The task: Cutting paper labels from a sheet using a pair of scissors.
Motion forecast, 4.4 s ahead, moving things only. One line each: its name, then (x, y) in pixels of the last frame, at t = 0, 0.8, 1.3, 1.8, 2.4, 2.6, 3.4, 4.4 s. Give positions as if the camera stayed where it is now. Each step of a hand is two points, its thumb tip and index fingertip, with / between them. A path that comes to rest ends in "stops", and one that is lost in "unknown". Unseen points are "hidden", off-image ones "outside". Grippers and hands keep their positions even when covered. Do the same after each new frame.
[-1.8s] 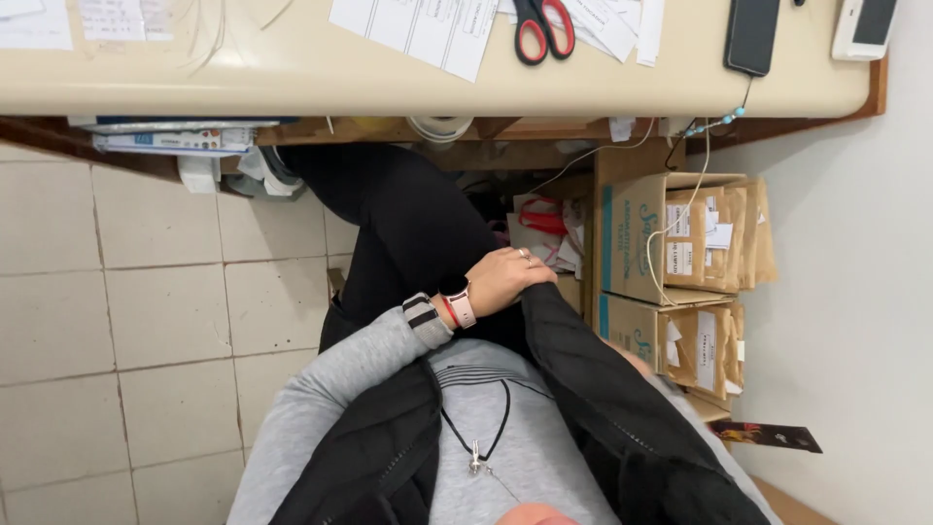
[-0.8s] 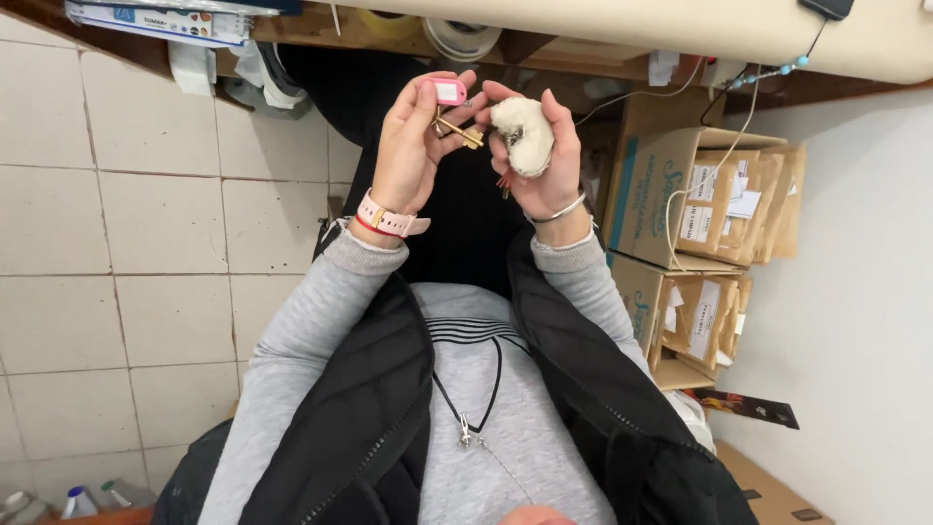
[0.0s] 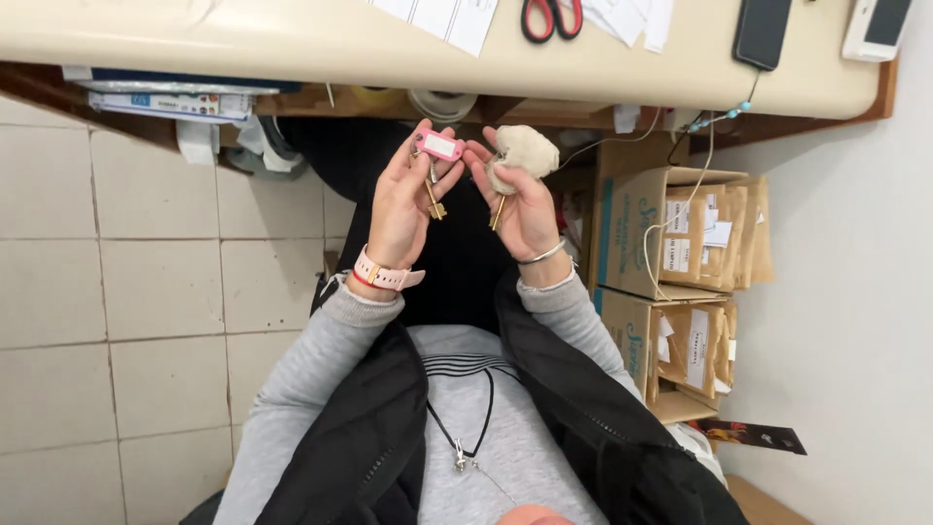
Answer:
bunch of keys with pink tag and cream plush keychain: (493, 160) (536, 183) (532, 183) (496, 184) (475, 183) (488, 182) hidden hidden
scissors with black and red handles: (550, 9) (550, 9) (550, 9) (550, 9) (550, 9) (550, 9) (550, 9) outside
white sheet of printed labels: (440, 16) (440, 16) (440, 16) (440, 16) (440, 16) (440, 16) (440, 16) outside
left hand: (418, 153)/(432, 124) (501, 225)/(502, 174) (505, 226)/(477, 157) (459, 184)/(469, 174) (450, 177)/(465, 150) (470, 191)/(476, 161) (528, 284)/(546, 276) outside
right hand: (506, 165)/(490, 134) (537, 170)/(511, 193) (521, 173)/(487, 174) (515, 178)/(507, 157) (508, 197)/(477, 158) (488, 187)/(476, 150) (573, 328)/(576, 321) (518, 10)/outside

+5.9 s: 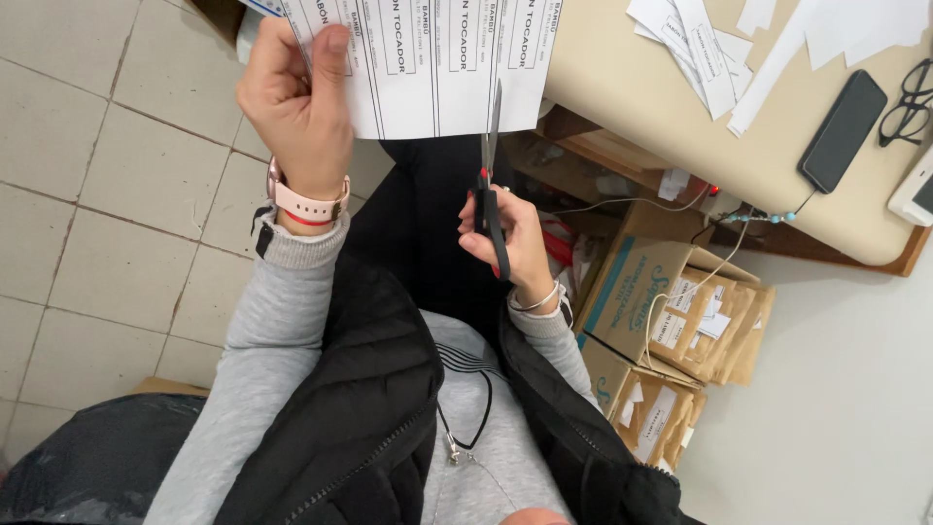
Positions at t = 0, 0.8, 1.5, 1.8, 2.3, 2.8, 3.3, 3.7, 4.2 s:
left hand: (336, 31)/(331, 45) (349, 36)/(341, 51) (347, 38)/(340, 58) (348, 37)/(342, 57) (349, 41)/(342, 59) stops

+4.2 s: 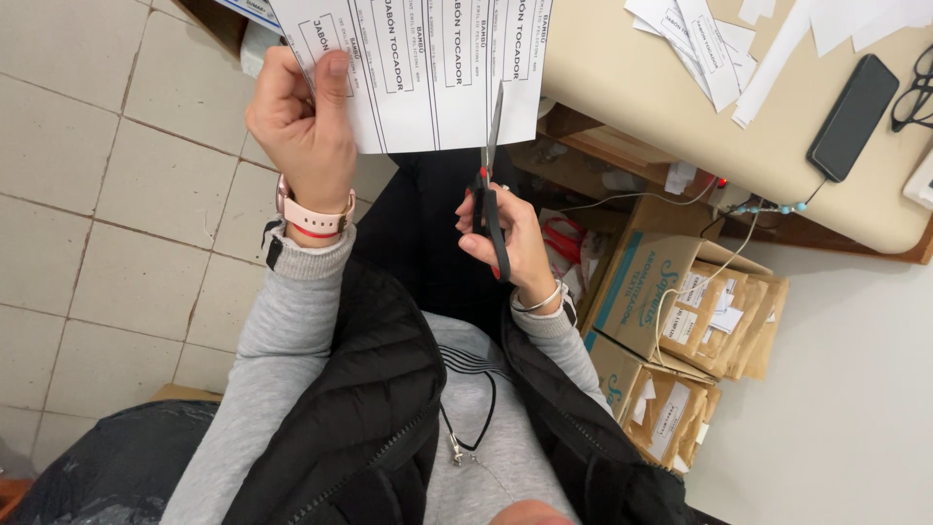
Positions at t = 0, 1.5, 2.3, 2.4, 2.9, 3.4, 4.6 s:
scissors with black and red handles: (484, 179) (483, 173) (507, 172) (507, 172) (506, 180) (507, 182) (521, 184)
white sheet of printed labels: (426, 66) (419, 67) (455, 84) (456, 83) (456, 85) (460, 87) (478, 98)
left hand: (335, 56)/(331, 73) (338, 60)/(332, 78) (386, 84)/(379, 94) (387, 83)/(378, 94) (387, 86)/(376, 98) (388, 90)/(381, 98) (415, 108)/(407, 115)
right hand: (460, 241)/(464, 213) (458, 221)/(468, 216) (473, 208)/(481, 201) (472, 206)/(481, 204) (471, 204)/(480, 207) (471, 204)/(480, 206) (485, 192)/(488, 189)

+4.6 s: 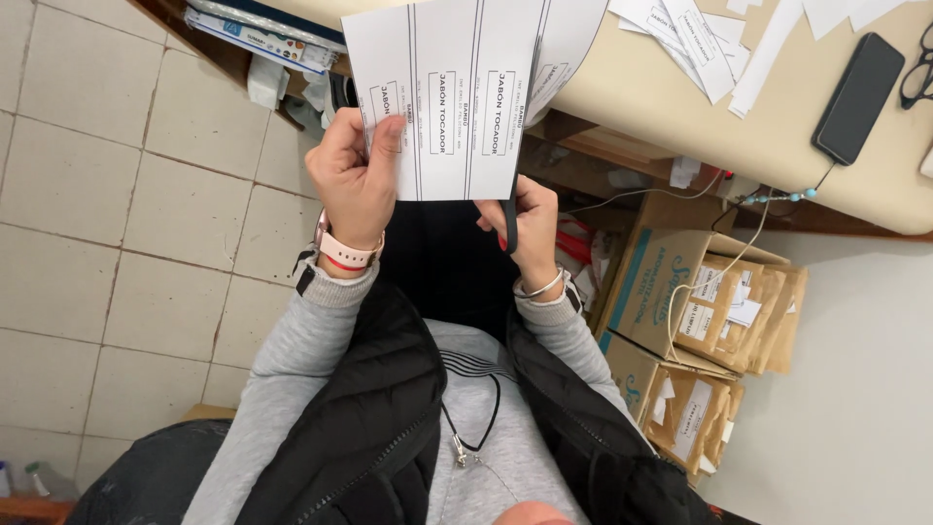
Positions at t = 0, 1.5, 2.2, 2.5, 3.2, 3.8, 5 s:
scissors with black and red handles: (515, 182) (516, 153) (508, 144) (551, 144) outside (420, 55) (361, 100)
white sheet of printed labels: (455, 102) (460, 122) (445, 118) (439, 105) outside outside outside
single white printed paper label: hidden hidden (550, 79) (549, 42) (452, 38) (384, 35) (256, 31)
left hand: (396, 117)/(391, 124) (469, 86)/(501, 6) (507, 61)/(555, 35) (494, 25)/outside unknown
right hand: (479, 193)/(483, 190) (489, 187)/(488, 176) (487, 186)/(493, 184) (498, 177)/(507, 175) (596, 9)/(618, 6) (382, 88)/(393, 59) (352, 172)/(366, 151)

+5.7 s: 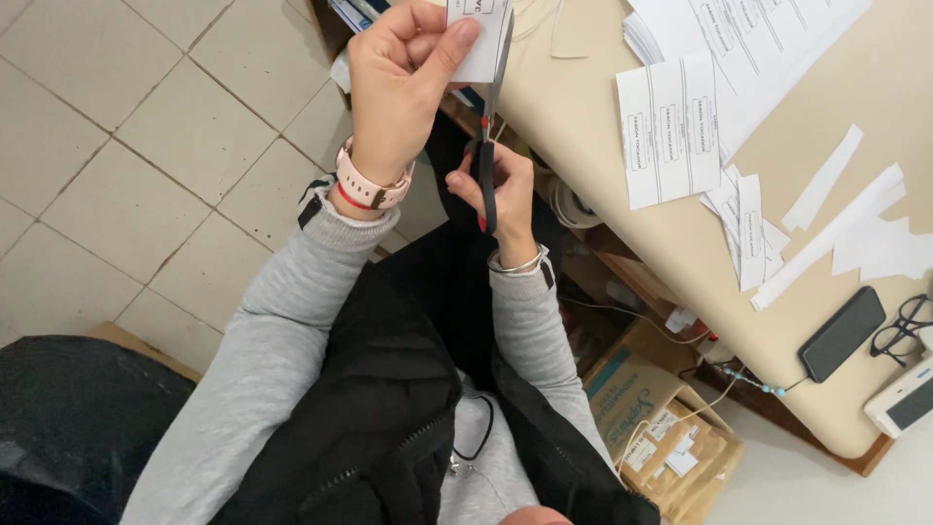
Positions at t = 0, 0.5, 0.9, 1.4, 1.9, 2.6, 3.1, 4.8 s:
scissors with black and red handles: (485, 128) (483, 125) (483, 123) (481, 123) (487, 131) (485, 132) (498, 133) (504, 131)
single white printed paper label: (477, 32) (471, 31) (473, 30) (471, 29) (481, 46) (480, 48) (495, 66) (506, 79)
left hand: (465, 29)/(463, 34) (462, 27)/(461, 30) (461, 26)/(457, 31) outside/(424, 27) (477, 22)/(461, 46) (479, 25)/(461, 53) (491, 66)/(483, 78) (499, 90)/(487, 103)
right hand: (450, 175)/(463, 166) (448, 167)/(462, 171) (445, 165)/(464, 174) (447, 168)/(459, 169) (452, 170)/(463, 165) (448, 163)/(465, 172) (460, 158)/(466, 158) (469, 160)/(471, 154)

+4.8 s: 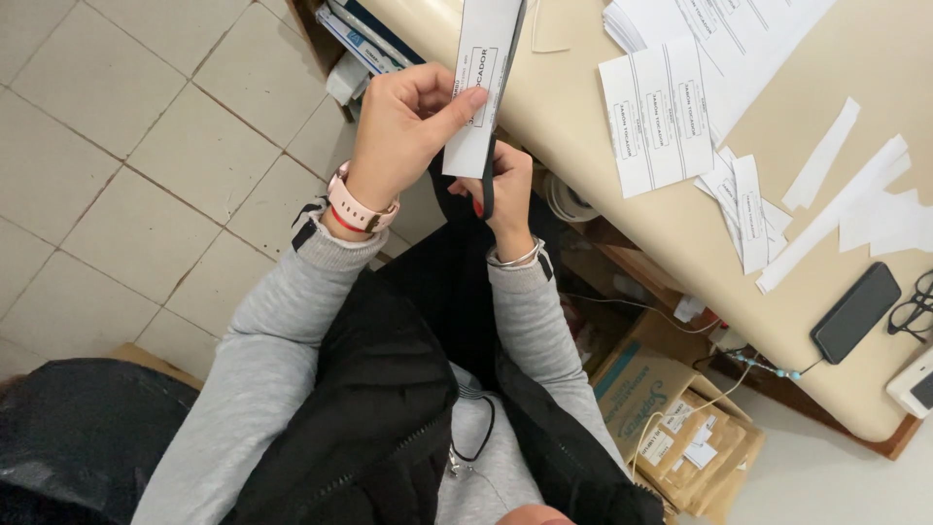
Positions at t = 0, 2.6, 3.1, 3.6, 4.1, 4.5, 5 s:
scissors with black and red handles: (493, 134) (619, 229) (647, 249) (586, 281) (552, 281) stops
white sheet of printed labels: (656, 117) (657, 142) (612, 207) (612, 167) (635, 201) (640, 209) (640, 209)
single white printed paper label: (481, 83) (779, 208) (779, 208) hidden hidden hidden hidden
left hand: (478, 95)/(469, 108) (633, 97)/(615, 90) (614, 170)/(621, 146) (562, 169)/(559, 171) (577, 214)/(574, 215) (582, 221)/(575, 225) (580, 223)/(575, 227)
right hand: (460, 165)/(462, 159) (577, 233)/(574, 238) (589, 252)/(601, 246) (555, 316)/(559, 304) (521, 324)/(528, 303) (525, 323)/(531, 298) (526, 324)/(531, 294)

